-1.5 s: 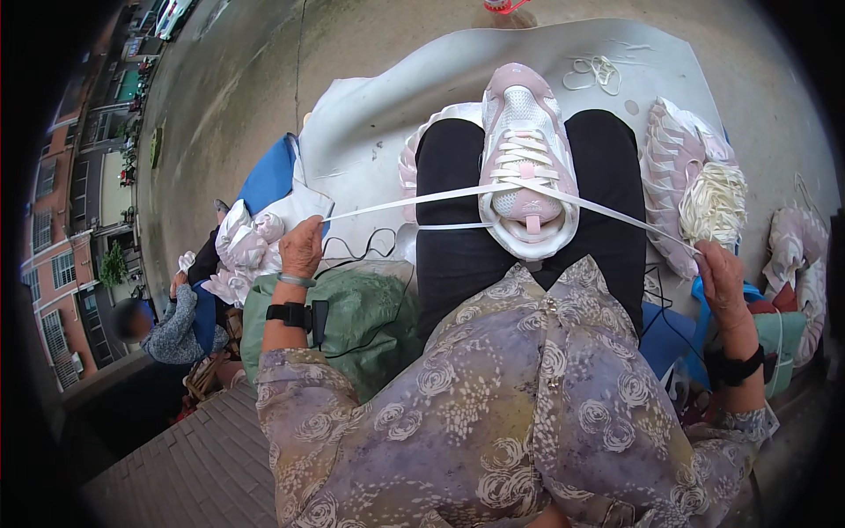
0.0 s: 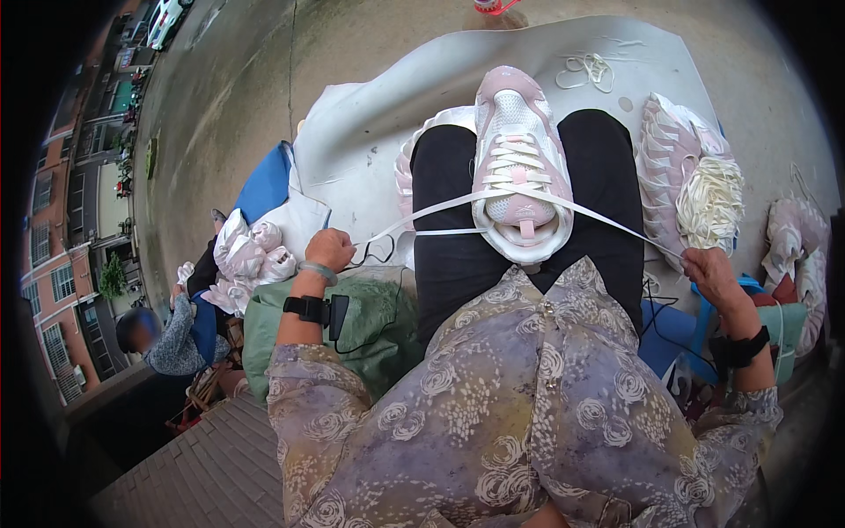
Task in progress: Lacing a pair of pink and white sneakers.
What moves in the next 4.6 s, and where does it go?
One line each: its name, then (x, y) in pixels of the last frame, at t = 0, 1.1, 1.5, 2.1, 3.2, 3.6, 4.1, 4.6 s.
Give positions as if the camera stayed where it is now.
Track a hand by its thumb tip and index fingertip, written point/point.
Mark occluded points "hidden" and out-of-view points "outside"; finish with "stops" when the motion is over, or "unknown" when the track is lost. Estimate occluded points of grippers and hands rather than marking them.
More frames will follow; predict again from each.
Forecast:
left hand: (353, 250)/(348, 252) (461, 215)/(467, 220) (449, 168)/(454, 158) (449, 187)/(455, 188) (479, 189)/(482, 193) (484, 188)/(487, 195) (500, 191)/(494, 191) (503, 212)/(487, 186)
right hand: (685, 264)/(690, 268) (579, 185)/(573, 185) (582, 188)/(575, 184) (584, 193)/(579, 188) (572, 206)/(580, 194) (575, 206)/(583, 192) (572, 206)/(582, 194) (543, 213)/(547, 208)

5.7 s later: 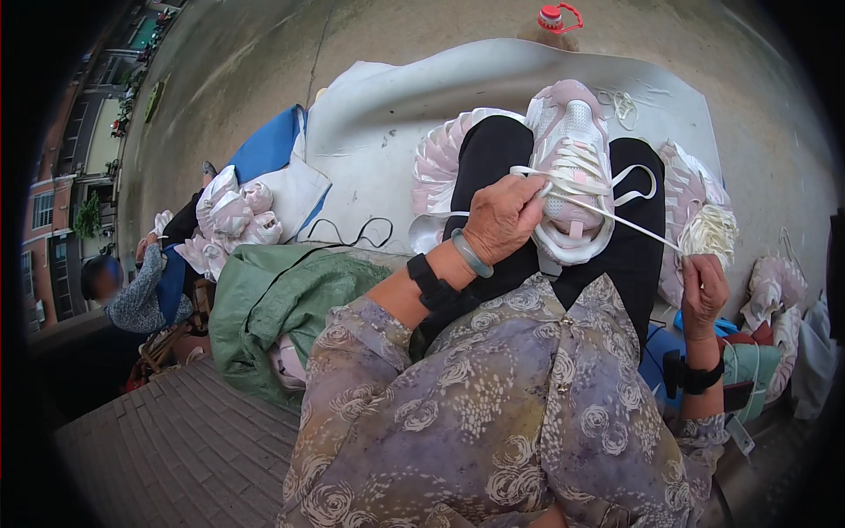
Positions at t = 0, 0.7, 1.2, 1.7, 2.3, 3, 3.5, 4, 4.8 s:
white flat shoelace: (573, 189) (572, 183) (584, 184) (596, 181) (574, 186) (570, 188) (567, 188) (569, 187) (578, 189)
left hand: (538, 201)/(543, 180) (533, 172)/(536, 177) (564, 187)/(558, 178) (589, 213)/(592, 202) (515, 218)/(514, 219) (459, 206)/(459, 202) (446, 199)/(444, 194) (432, 182)/(428, 180) (450, 192)/(447, 197)
right hand: (678, 260)/(682, 261) (618, 253)/(626, 233) (618, 234)/(625, 212) (603, 218)/(610, 205) (601, 223)/(607, 199) (611, 187)/(613, 180) (611, 182)/(603, 178) (624, 191)/(614, 188) (691, 178)/(683, 182)

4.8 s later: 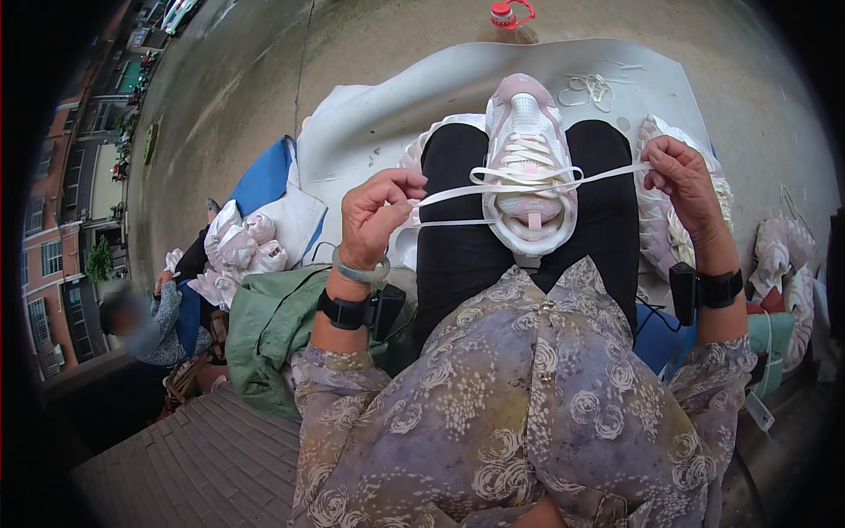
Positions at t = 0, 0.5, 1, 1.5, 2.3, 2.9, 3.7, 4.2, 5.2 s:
white flat shoelace: (528, 183) (529, 180) (529, 182) (533, 180) (597, 194) (608, 201) (581, 182) (570, 153) (570, 153)
pink and white sneaker upper: hidden hidden hidden hidden (437, 237) (434, 232) (328, 189) (344, 163) (503, 213)
left hand: (407, 207)/(405, 213) (483, 180)/(470, 193) (471, 174)/(466, 179) (463, 178)/(459, 179) (413, 240)/(407, 237) (414, 243)/(407, 230) (275, 177)/(274, 169) (295, 124)/(291, 115) (452, 215)/(459, 210)
right hand: (652, 149)/(646, 156) (666, 147)/(655, 148) (657, 150)/(645, 151) (638, 145)/(627, 140) (645, 147)/(640, 145) (649, 151)/(646, 151) (633, 140)/(629, 142) (371, 259)/(372, 213) (563, 200)/(529, 187)

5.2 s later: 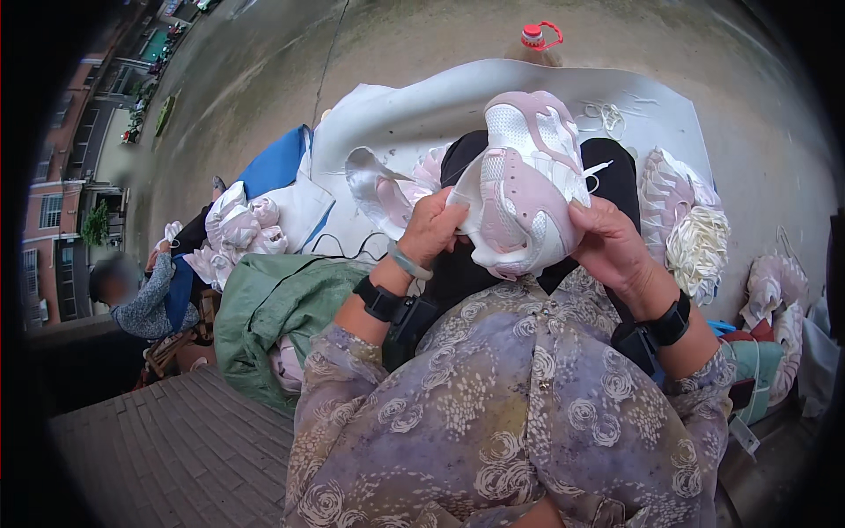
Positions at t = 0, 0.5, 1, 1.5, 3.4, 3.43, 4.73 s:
pink and white sneaker upper: (519, 211) (550, 211) (505, 211) (545, 203) (543, 184) (542, 183) (550, 173)
left hand: (468, 210)/(475, 207) (497, 243)/(495, 226) (432, 114)/(419, 132) (452, 175)/(449, 166) (523, 194)/(497, 187) (524, 195)/(498, 187) (456, 166)/(457, 161)
right hand: (578, 199)/(547, 187) (607, 233)/(579, 210) (528, 216)/(513, 209) (606, 236)/(575, 203) (574, 201)/(583, 171) (574, 201)/(582, 172) (668, 247)/(673, 247)

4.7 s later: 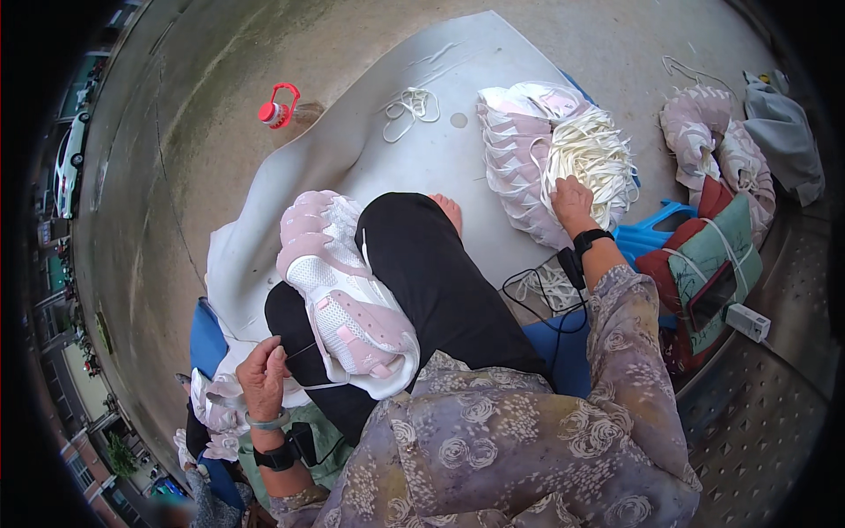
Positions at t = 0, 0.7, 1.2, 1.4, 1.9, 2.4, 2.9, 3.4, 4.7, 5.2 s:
pink and white sneaker upper: (349, 306) (349, 306) (349, 306) (349, 306) (349, 306) (343, 298) (352, 293) (358, 289) (372, 282) (377, 280)
white flat shoelace: (568, 182) (501, 329) (406, 274) (321, 301) (336, 292) stops
left hand: (279, 349)/(279, 338) (333, 443)/(349, 290) (291, 360)/(301, 364) (303, 328)/(308, 326) (326, 310)/(324, 307) (326, 303)/(307, 295) (331, 301)/(313, 295) stops
right hand: (552, 192)/(557, 188) (364, 388)/(365, 378) (548, 152)/(549, 138) (354, 285)/(349, 264) (348, 269)/(341, 259) (352, 281)/(342, 276) stops

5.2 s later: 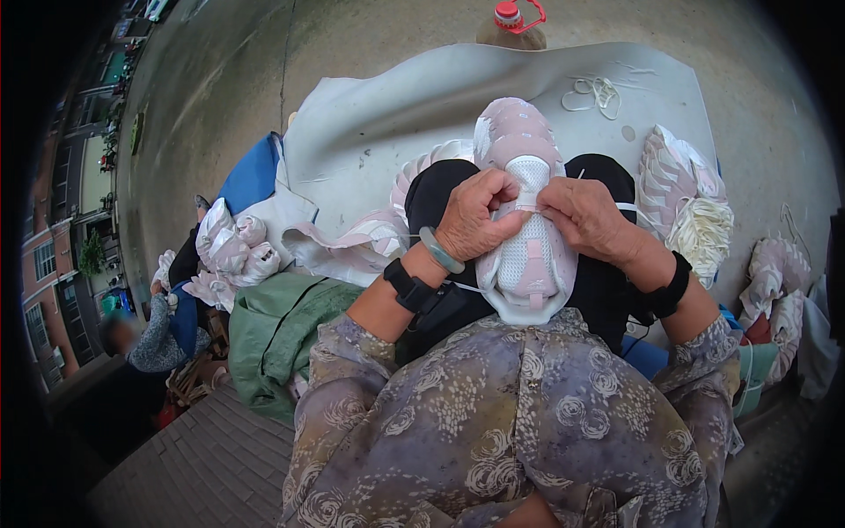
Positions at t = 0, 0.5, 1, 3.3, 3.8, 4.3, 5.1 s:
white flat shoelace: (532, 209) (538, 208) (532, 207) (533, 189) (512, 246) (528, 208) (528, 208)
left hand: (523, 215)/(511, 198) (519, 221)/(516, 202) (527, 209)/(524, 204) (103, 224)/(111, 224) (94, 196)/(101, 206) (491, 221)/(488, 244) (495, 217)/(497, 216)

